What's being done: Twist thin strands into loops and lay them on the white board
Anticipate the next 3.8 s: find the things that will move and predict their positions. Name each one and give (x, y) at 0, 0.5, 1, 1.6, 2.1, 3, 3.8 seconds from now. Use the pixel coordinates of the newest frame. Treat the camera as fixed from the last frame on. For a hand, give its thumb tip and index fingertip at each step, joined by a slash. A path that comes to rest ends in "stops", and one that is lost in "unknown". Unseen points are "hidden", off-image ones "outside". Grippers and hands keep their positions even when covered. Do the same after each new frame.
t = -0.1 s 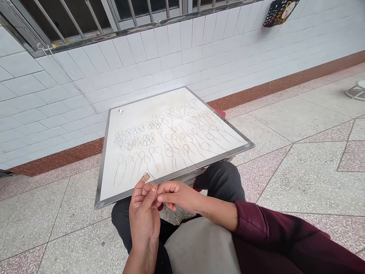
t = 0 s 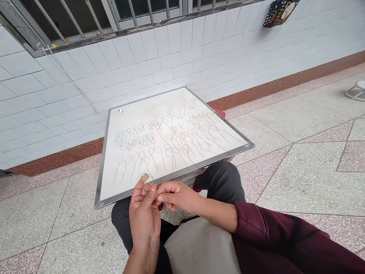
thin wire strand loop: (152, 183) (153, 183) (140, 182) (134, 181) (136, 181) (152, 183) (163, 189)
left hand: (157, 186)/(147, 176) (157, 185)/(145, 176) (143, 182)/(133, 176) (136, 179)/(125, 175) (139, 180)/(128, 175) (151, 186)/(140, 176) (165, 191)/(156, 178)
right hand: (156, 198)/(156, 201) (155, 193)/(159, 202) (156, 208)/(159, 212) (157, 210)/(159, 212) (159, 215)/(160, 214) (166, 186)/(165, 186) (161, 187)/(162, 190)

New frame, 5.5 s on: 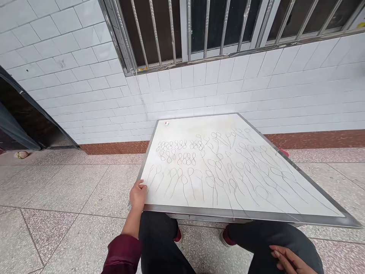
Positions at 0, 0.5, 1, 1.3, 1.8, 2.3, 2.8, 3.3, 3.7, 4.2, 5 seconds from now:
thin wire strand loop: hidden hidden hidden hidden (163, 155) (160, 155) (167, 193) (188, 206) (199, 213) (198, 213) (191, 211)
left hand: (146, 182)/(143, 180) (140, 186)/(137, 183) (138, 188)/(136, 185) (137, 189)/(136, 185) (138, 189)/(139, 186) (136, 188)/(136, 186) (163, 193)/(161, 186) (184, 209)/(179, 199) (197, 217)/(189, 204) (196, 215)/(186, 203) (190, 212)/(177, 197)

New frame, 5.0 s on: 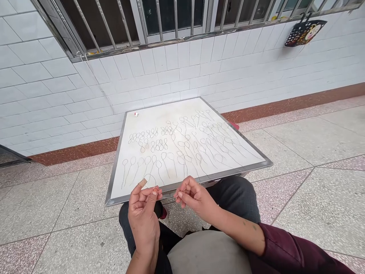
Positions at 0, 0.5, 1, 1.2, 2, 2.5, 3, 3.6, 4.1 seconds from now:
thin wire strand loop: (158, 189) (161, 191) (163, 189) (163, 188) (155, 191) (167, 192) (167, 193) (167, 191) (158, 193)
left hand: (155, 189)/(145, 181) (161, 191)/(150, 179) (163, 190)/(152, 178) (162, 189)/(151, 179) (154, 190)/(142, 180) (170, 193)/(159, 181) (168, 193)/(160, 180) (167, 192)/(155, 180) (159, 191)/(146, 179)
right hand: (177, 193)/(181, 193) (182, 184)/(184, 208) (175, 221)/(175, 216) (173, 221)/(175, 217) (176, 239)/(182, 235) (169, 205)/(168, 208) (170, 204)/(170, 208) (169, 209)/(171, 212) (176, 223)/(177, 225)

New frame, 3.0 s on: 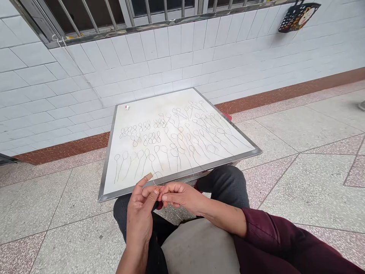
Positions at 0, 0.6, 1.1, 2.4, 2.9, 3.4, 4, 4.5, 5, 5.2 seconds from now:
thin wire strand loop: (158, 186) (158, 184) (149, 187) (151, 186) (148, 185) (141, 186) (130, 188) (155, 186) (163, 190) (163, 190)
left hand: (158, 187)/(151, 174) (158, 186)/(145, 174) (150, 185)/(136, 174) (153, 185)/(143, 174) (148, 183)/(138, 175) (140, 183)/(127, 176) (128, 184)/(113, 177) (161, 189)/(146, 173) (168, 194)/(155, 176) (167, 195)/(156, 178)
right hand: (161, 198)/(161, 201) (159, 202)/(162, 205) (168, 215)/(169, 216) (159, 197)/(153, 194) (159, 202)/(158, 206) (157, 209)/(161, 216) (164, 222)/(168, 227) (158, 190)/(156, 188) (160, 186)/(163, 188) (160, 188)/(163, 190)

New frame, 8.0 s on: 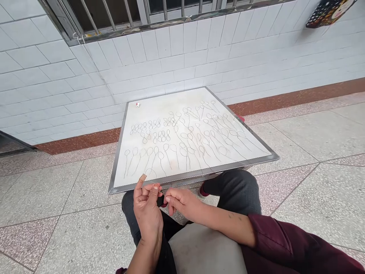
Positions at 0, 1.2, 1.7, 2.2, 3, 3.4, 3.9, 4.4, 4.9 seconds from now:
thin wire strand loop: (155, 183) hidden hidden (121, 162) stops
thin wire strand loop: hidden hidden hidden hidden (168, 136) (170, 136) (170, 143) (188, 169) (193, 177)

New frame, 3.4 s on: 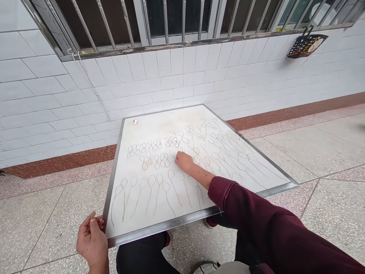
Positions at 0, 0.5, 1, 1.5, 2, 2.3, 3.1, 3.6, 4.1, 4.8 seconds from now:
thin wire strand loop: (176, 160) (187, 181) (236, 244) (252, 264) (247, 259) (247, 259) (249, 267) (255, 271) (252, 270) (243, 259)
left hand: (96, 218)/(95, 213) (159, 200)/(147, 187) (238, 252)/(206, 218) outside/(224, 236) (255, 271)/(223, 235) (255, 270)/(224, 237) (251, 273)/(223, 244) outside/(226, 244) outside/(223, 238) (249, 272)/(220, 236)
right hand: (173, 161)/(175, 157) (193, 188)/(194, 188) (244, 258)/(243, 252) (259, 273)/(254, 272) (257, 272)/outside (255, 272)/outside outside outside outside/(253, 271) (247, 268)/(248, 272)

